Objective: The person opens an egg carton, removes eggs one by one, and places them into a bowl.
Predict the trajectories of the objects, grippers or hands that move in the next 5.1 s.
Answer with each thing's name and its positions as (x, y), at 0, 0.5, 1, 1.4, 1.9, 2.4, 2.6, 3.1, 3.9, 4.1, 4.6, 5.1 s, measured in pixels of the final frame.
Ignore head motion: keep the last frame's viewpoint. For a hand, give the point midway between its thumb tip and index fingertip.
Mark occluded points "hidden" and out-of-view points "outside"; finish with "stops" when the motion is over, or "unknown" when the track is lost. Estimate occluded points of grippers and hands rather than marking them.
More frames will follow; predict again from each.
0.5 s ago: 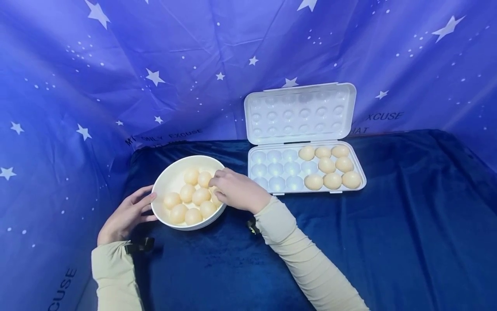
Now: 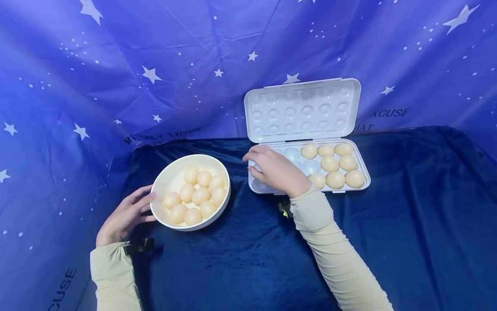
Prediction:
beige egg: (309, 151) (308, 151) (308, 152) (307, 152) (307, 151) (307, 151) (307, 151) (303, 144) (254, 152) (239, 161) (218, 173) (213, 183)
right hand: (253, 164) (285, 149) (304, 148) (310, 149) (311, 149) (313, 150) (313, 150) (307, 142) (256, 149) (241, 160) (217, 172) (219, 181)

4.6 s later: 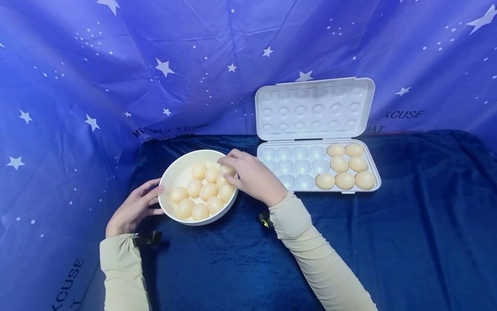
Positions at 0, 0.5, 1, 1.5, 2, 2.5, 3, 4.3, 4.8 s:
beige egg: (228, 169) (222, 179) (225, 181) stops
beige egg: (339, 164) (339, 164) (339, 164) (339, 164) (339, 164) (338, 164) (337, 163) (337, 161) (336, 153)
right hand: (227, 168) (228, 178) (231, 182) (239, 175) (283, 165) (318, 158) (341, 162) (342, 160) (340, 153)

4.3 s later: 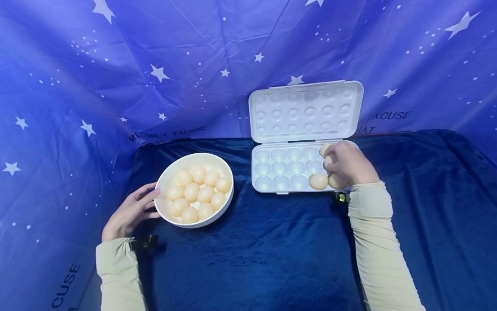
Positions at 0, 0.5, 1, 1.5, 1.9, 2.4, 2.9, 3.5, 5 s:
beige egg: (329, 162) (327, 154) (312, 150) (284, 151) (268, 157) (239, 172) (222, 179) (214, 183) (212, 186)
right hand: (334, 161) (331, 153) (314, 147) (286, 150) (270, 158) (239, 173) (223, 180) (215, 184) (283, 165)

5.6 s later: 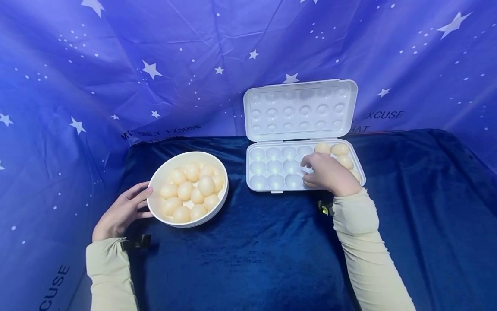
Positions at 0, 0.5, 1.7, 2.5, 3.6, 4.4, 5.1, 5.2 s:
beige egg: (311, 180) (311, 180) (293, 156) (233, 166) (188, 196) (189, 200) stops
right hand: (312, 172) (320, 178) (298, 153) (233, 165) (190, 199) (198, 191) (265, 161) (273, 158)

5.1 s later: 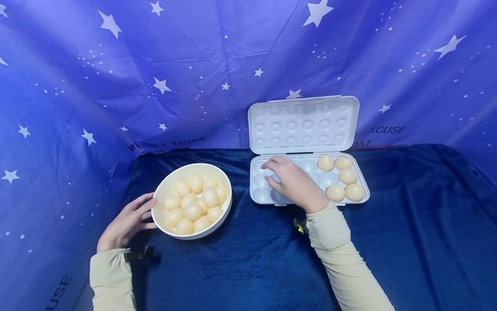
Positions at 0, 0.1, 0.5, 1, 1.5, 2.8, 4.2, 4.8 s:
beige egg: (325, 163) (325, 163) (325, 163) (323, 163) (323, 163) (317, 154) (244, 164) (220, 184)
right hand: (269, 172) (276, 169) (298, 163) (318, 160) (327, 161) (323, 153) (247, 164) (221, 185)

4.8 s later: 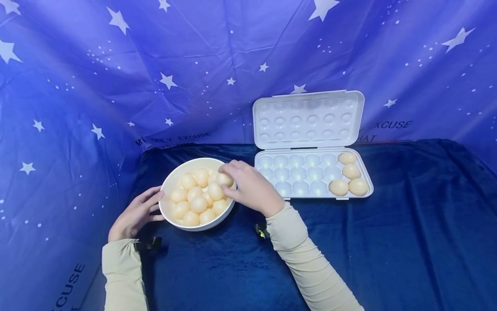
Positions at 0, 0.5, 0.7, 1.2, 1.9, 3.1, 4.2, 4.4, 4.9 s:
beige egg: (225, 179) (221, 187) (221, 187) (221, 189) (225, 193) stops
beige egg: (339, 187) (339, 187) (339, 187) (339, 187) (339, 187) (338, 187) (316, 169) (304, 165) (271, 171)
right hand: (226, 180) (224, 189) (225, 190) (227, 193) (266, 173) (347, 190) (320, 172) (309, 168) (275, 174)

